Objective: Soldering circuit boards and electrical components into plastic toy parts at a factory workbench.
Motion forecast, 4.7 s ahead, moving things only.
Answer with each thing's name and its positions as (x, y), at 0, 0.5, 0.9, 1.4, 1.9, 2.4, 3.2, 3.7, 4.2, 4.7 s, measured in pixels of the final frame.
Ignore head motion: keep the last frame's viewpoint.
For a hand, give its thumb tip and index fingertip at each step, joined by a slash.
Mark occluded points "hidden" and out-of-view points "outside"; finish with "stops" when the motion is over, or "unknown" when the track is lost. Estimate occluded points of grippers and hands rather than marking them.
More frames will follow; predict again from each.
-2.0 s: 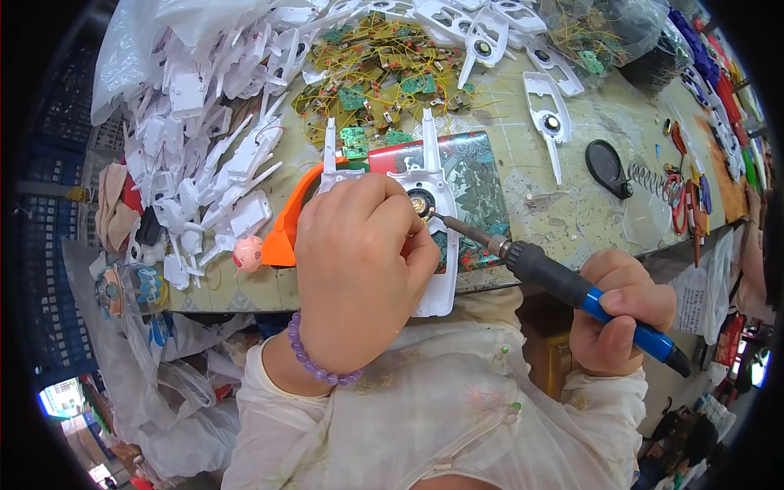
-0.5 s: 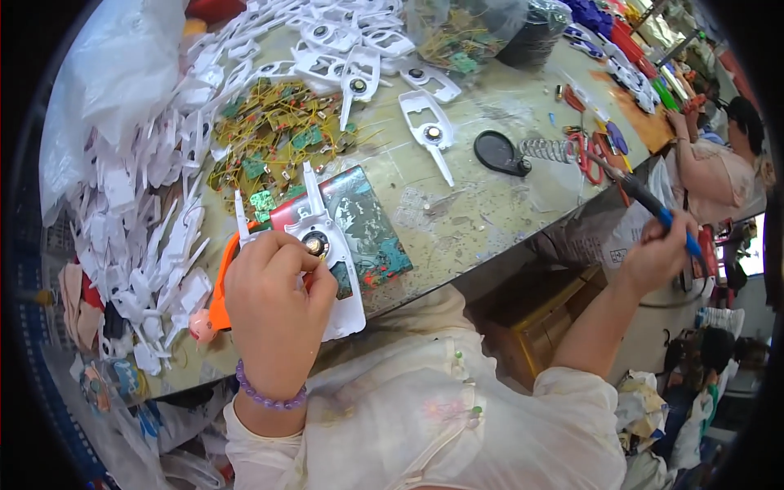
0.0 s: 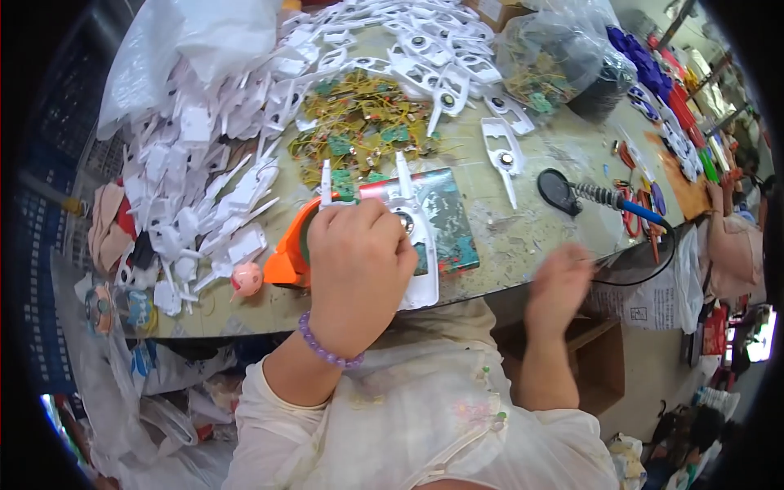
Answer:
white toy front shell with speaker: (413, 235) (401, 244) (359, 249) (364, 211) (373, 271) (307, 316) hidden hidden hidden hidden
white toy back shell with antenna: (328, 206) (328, 206) (326, 252) (326, 272) (337, 302) (269, 330) hidden hidden hidden hidden
small circuit board with yellow wires: hidden (367, 286) (347, 293) (323, 288) (332, 293) (278, 343) hidden hidden hidden hidden
white toy back shell with antenna: (251, 186) (251, 186) (251, 186) (251, 186) (251, 186) (251, 186) (251, 186) (251, 186) (257, 172) (322, 220)
left hand: (395, 240)/(391, 243) (329, 341)/(342, 331) (316, 266)/(360, 275) (323, 296)/(370, 290) (321, 278)/(377, 278) (296, 342)/(322, 316) (307, 366)/(304, 358) (254, 357)/(261, 346) (266, 189)/(243, 178) (330, 254)/(310, 207)
right hand: (558, 252)/(568, 242) (411, 316)/(428, 294) (385, 320)/(397, 302) (387, 289)/(391, 272) (433, 318)/(412, 302) (358, 367)/(340, 379) (405, 343)/(398, 311) (435, 303)/(427, 302) (425, 309)/(418, 307) (505, 198)/(508, 186)

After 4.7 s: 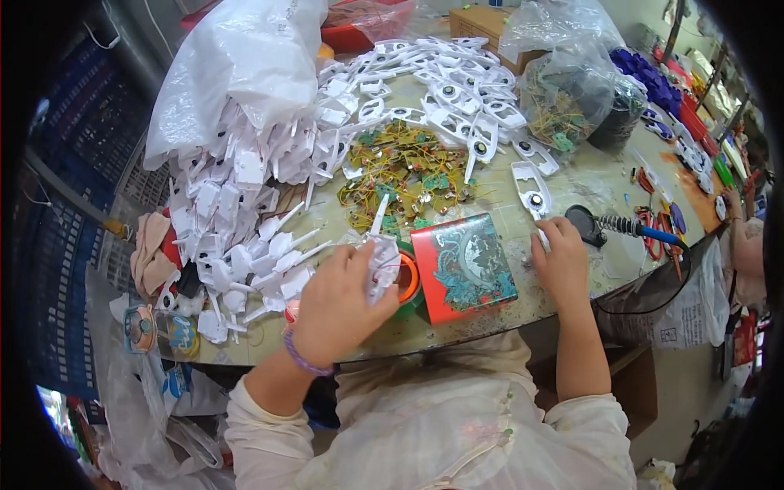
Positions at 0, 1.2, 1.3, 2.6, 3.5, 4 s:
white toy back shell with antenna: (380, 260) (387, 279) (387, 280) (383, 263) stops
white toy front shell with speaker: (533, 196) (497, 228) stops
small circuit board with yellow wires: hidden (478, 188) (484, 183) (459, 252) (456, 260) (451, 260)
left hand: (386, 290)/(368, 247) (388, 313)/(363, 261) (385, 312)/(362, 261) (417, 272)/(405, 241) (421, 285)/(418, 271) (428, 285)/(426, 278)
right hand: (539, 237)/(541, 226) (490, 181)/(485, 168) (496, 177)/(490, 164) (477, 239)/(468, 222) (449, 296)/(451, 288) (467, 277)/(471, 258)

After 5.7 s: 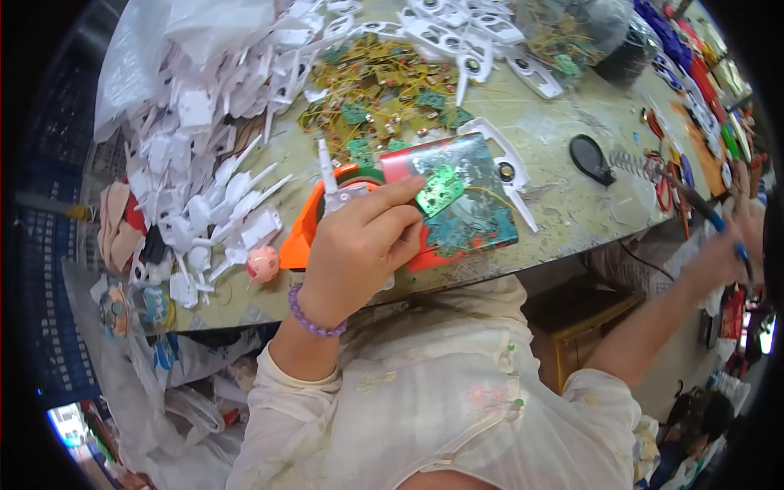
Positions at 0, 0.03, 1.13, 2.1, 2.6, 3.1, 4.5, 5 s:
blue and black soldering iron: (702, 208) (710, 221) (527, 279) (525, 281) (524, 281) (552, 272) (465, 117) (446, 136)
right hand: (719, 224)/(722, 220) (726, 245)/(729, 240) (574, 353)/(576, 313) (567, 366)/(574, 320) (573, 362)/(568, 320) (611, 351)/(604, 308) (540, 137)/(503, 118) (525, 149)/(489, 134)

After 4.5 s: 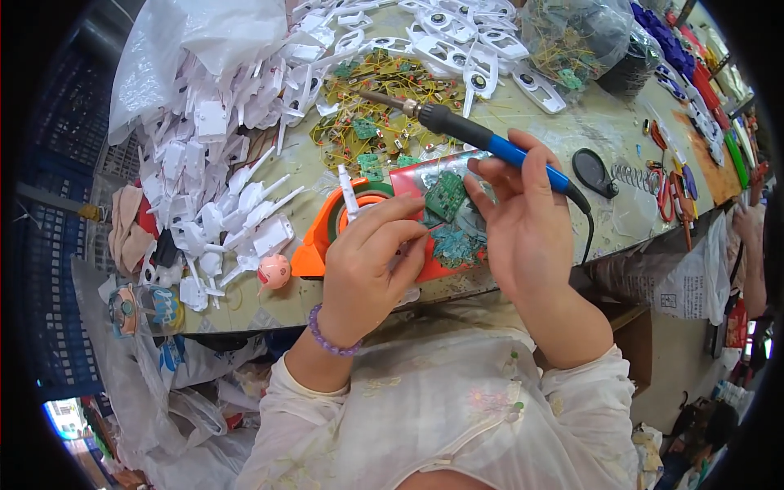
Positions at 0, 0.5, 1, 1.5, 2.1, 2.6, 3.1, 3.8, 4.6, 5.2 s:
blue and black soldering iron: (472, 134) (451, 152) (466, 153) (569, 229) (556, 257) (552, 257) (547, 260) (641, 219) (679, 200) (649, 186)
small circuit board with yellow wires: (446, 196) (434, 208) stops
right hand: (543, 154)/(509, 134) (528, 165)/(494, 150) (523, 167)/(489, 152) (645, 247)/(617, 243) (624, 286)/(600, 278) (621, 290)/(598, 280) (612, 308)/(594, 286) unknown

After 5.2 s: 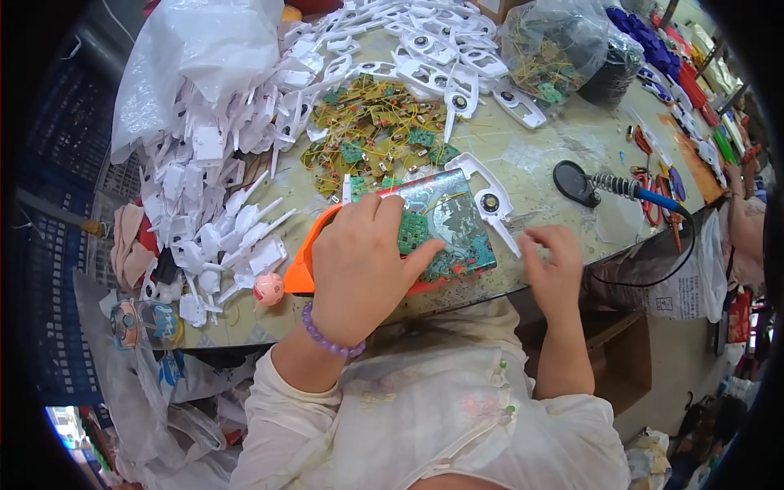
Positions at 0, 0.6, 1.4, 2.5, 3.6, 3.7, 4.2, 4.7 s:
white toy front shell with speaker: (486, 197) (523, 202) (397, 233) (397, 233) (397, 233) (397, 233) (397, 233) (418, 223)
small circuit board with yellow wires: (413, 232) (349, 243) (365, 251) (363, 264) (330, 238) (329, 243) hidden hidden
left hand: (425, 244)/(399, 219) (353, 261)/(311, 195) (368, 288)/(328, 206) (363, 284)/(359, 240) (340, 255)/(318, 220) (335, 256)/(313, 223) (333, 249)/(328, 226) (374, 237)/(372, 228)
right hand: (529, 241)/(534, 238) (596, 159)/(579, 160) (367, 223)/(359, 211) (399, 267)/(375, 248) (384, 323)/(350, 314) (384, 314)/(348, 304) (346, 243)/(314, 233) (421, 302)/(410, 277)

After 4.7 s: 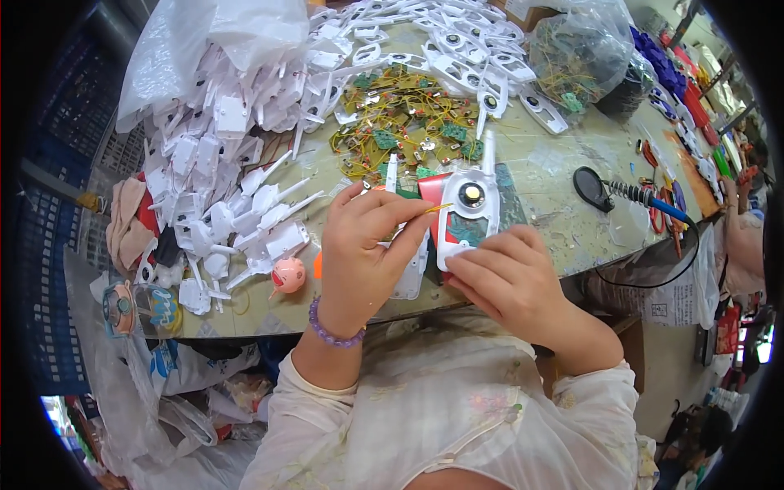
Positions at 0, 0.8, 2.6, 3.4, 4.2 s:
blue and black soldering iron: (641, 196) (642, 197) (564, 254) (561, 250) (600, 253)
left hand: (425, 219)/(425, 210) (454, 220)/(452, 218) (451, 226)/(451, 225) (454, 228)/(454, 228) (429, 221)/(450, 193)
right hand: (463, 288)/(457, 261) (664, 192)/(662, 189) (563, 291)/(582, 267) (567, 277)/(580, 265) (635, 272)/(626, 261)

